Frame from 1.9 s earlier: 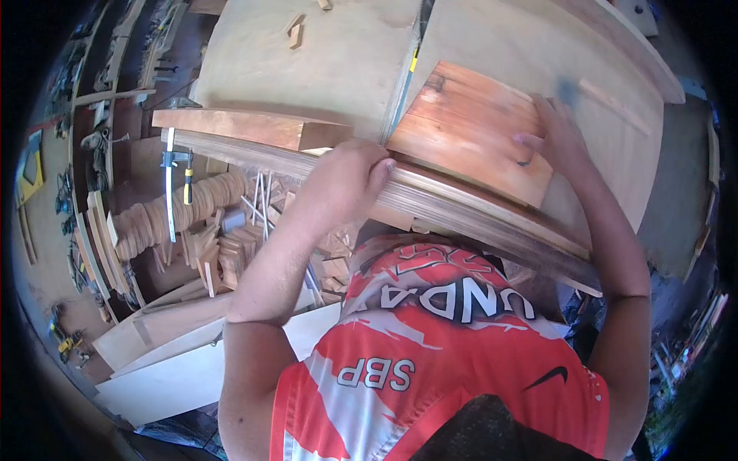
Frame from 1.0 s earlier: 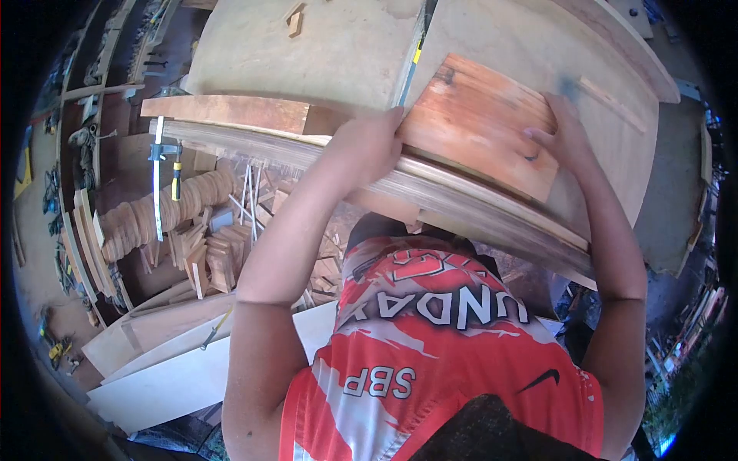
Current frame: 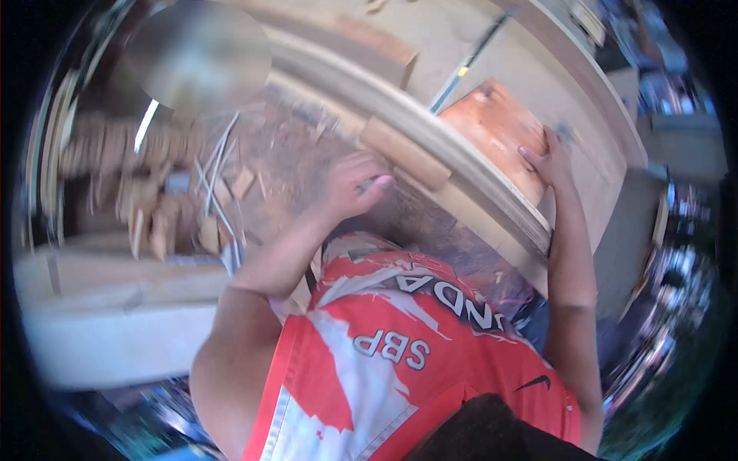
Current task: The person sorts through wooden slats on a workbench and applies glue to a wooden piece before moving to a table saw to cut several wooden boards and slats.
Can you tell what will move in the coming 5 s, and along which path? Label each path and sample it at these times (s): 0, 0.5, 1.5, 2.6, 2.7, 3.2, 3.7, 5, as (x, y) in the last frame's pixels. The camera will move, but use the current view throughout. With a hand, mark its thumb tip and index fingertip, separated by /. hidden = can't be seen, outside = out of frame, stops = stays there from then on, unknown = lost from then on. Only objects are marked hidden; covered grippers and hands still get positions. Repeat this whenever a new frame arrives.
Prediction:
reddish wooden board: (496, 133) (518, 119) (500, 124) (506, 114) (507, 113) (512, 105) (508, 103) (509, 120)
plywood crosscut sled: (461, 78) (461, 78) (461, 78) (484, 72) (487, 72) (487, 77) (482, 69) (477, 62)
left hand: (388, 176)/(385, 174) (359, 123)/(361, 124) (479, 221)/(478, 217) (542, 187)/(527, 186) (543, 189)/(527, 187) (545, 190)/(527, 178) (545, 179)/(521, 169) (306, 109)/(305, 95)
right hand: (522, 148)/(546, 123) (524, 140)/(545, 118) (525, 149)/(548, 120) (528, 148)/(555, 119) (529, 148)/(555, 119) (536, 148)/(559, 119) (532, 143)/(551, 112) (541, 109)/(554, 115)

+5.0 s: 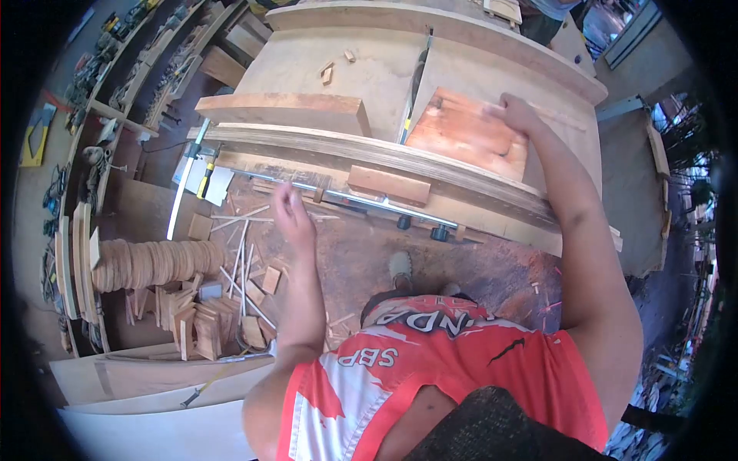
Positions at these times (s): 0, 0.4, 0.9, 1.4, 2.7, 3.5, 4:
reddish wooden board: (467, 133) (529, 149) (530, 158) stops
plywood crosscut sled: (413, 98) (414, 109) (417, 108) (403, 117) stops
thin wooden slat: hidden hidden (461, 173) hidden (427, 193) (438, 206) (402, 206)
left hand: (293, 192)/(289, 181) (290, 75)/(286, 91) (274, 88)/(274, 109) (272, 104)/(275, 120) (278, 107)/(274, 116) (278, 104)/(280, 117) (276, 105)/(280, 117)
right hand: (484, 108)/(501, 106) (553, 130)/(563, 135) (530, 224)/(530, 195) (379, 160)/(385, 159) (392, 164)/(390, 155) (468, 191)/(470, 190) (420, 176)/(420, 173)

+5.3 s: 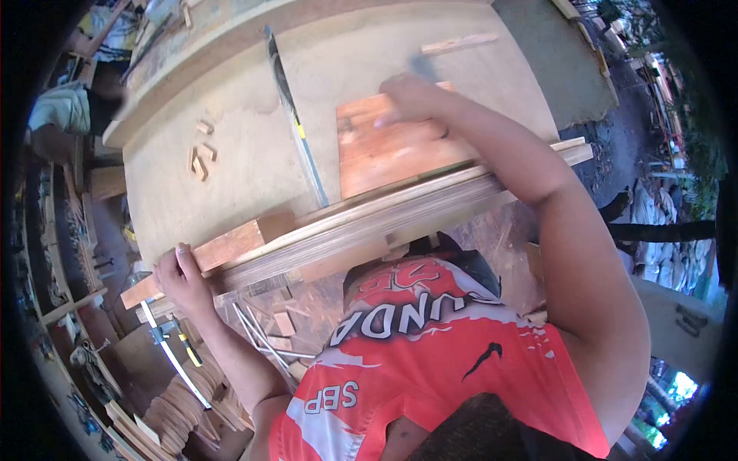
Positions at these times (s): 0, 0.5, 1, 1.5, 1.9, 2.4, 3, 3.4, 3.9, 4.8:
reddish wooden board: (398, 141) (503, 77) (599, 98) (549, 71) (505, 86) (432, 118) (410, 135) (409, 134) (409, 133) (404, 131)
plywood crosscut sled: (300, 141) (300, 141) (300, 141) (300, 141) (300, 141) (307, 148) (298, 145) (298, 145) (298, 145) (306, 155)
thin wooden slat: (459, 44) (480, 72) (501, 105) (486, 156) (474, 160) (467, 164) hidden hidden hidden hidden
left hand: (180, 246)/(186, 252) (387, 34)/(380, 31) (473, 111)/(472, 99) (469, 164)/(469, 156) (441, 165)/(443, 161) (355, 219)/(350, 206) (321, 279)/(322, 276) (299, 306)/(301, 296) (367, 275)/(359, 273) (444, 217)/(415, 196)
right hand: (380, 125)/(385, 89) (499, 54)/(499, 38) (615, 89)/(621, 81) (557, 52)/(558, 36) (504, 62)/(503, 45) (412, 87)/(418, 76) (390, 113)/(396, 87) (397, 128)/(394, 85) (404, 137)/(403, 85) (404, 129)/(399, 83)

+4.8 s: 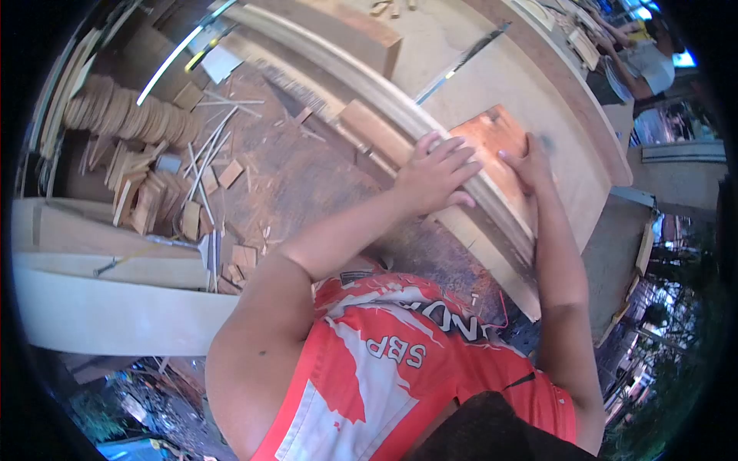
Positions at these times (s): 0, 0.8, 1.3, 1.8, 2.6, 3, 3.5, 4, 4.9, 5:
reddish wooden board: (498, 152) (523, 118) (533, 122) (533, 122) (536, 125) (540, 128) (532, 121) (530, 112) (483, 181) (487, 179)
plywood crosscut sled: (452, 75) (477, 53) (477, 53) (477, 53) (504, 55) (509, 55) (499, 52) (488, 50) (431, 98) (431, 98)
left hand: (471, 204)/(477, 166) (346, 110)/(347, 107) (357, 95)/(361, 94) (356, 96)/(360, 96) (544, 133)/(535, 134) (547, 141)/(536, 140) (543, 138)/(531, 139) (545, 135)/(534, 129) (296, 146)/(305, 147) (270, 144)/(273, 143)
right hand: (500, 151)/(528, 133) (527, 121)/(547, 108) (528, 123)/(550, 106) (527, 124)/(548, 108) (525, 124)/(549, 107) (530, 127)/(556, 110) (529, 125)/(553, 111) (540, 123)/(555, 104) (494, 183)/(522, 158) (494, 174)/(514, 155)

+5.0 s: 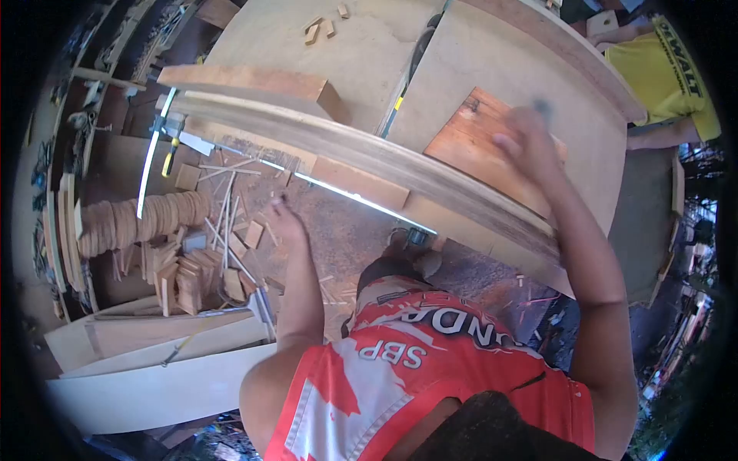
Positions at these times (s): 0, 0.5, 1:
reddish wooden board: (494, 148) (516, 128) (516, 128)
left hand: (278, 195)/(281, 192) (267, 43)/(277, 63) (274, 45)/(279, 65)
right hand: (498, 138)/(509, 111) (356, 121)/(366, 125) (351, 61)/(370, 61)

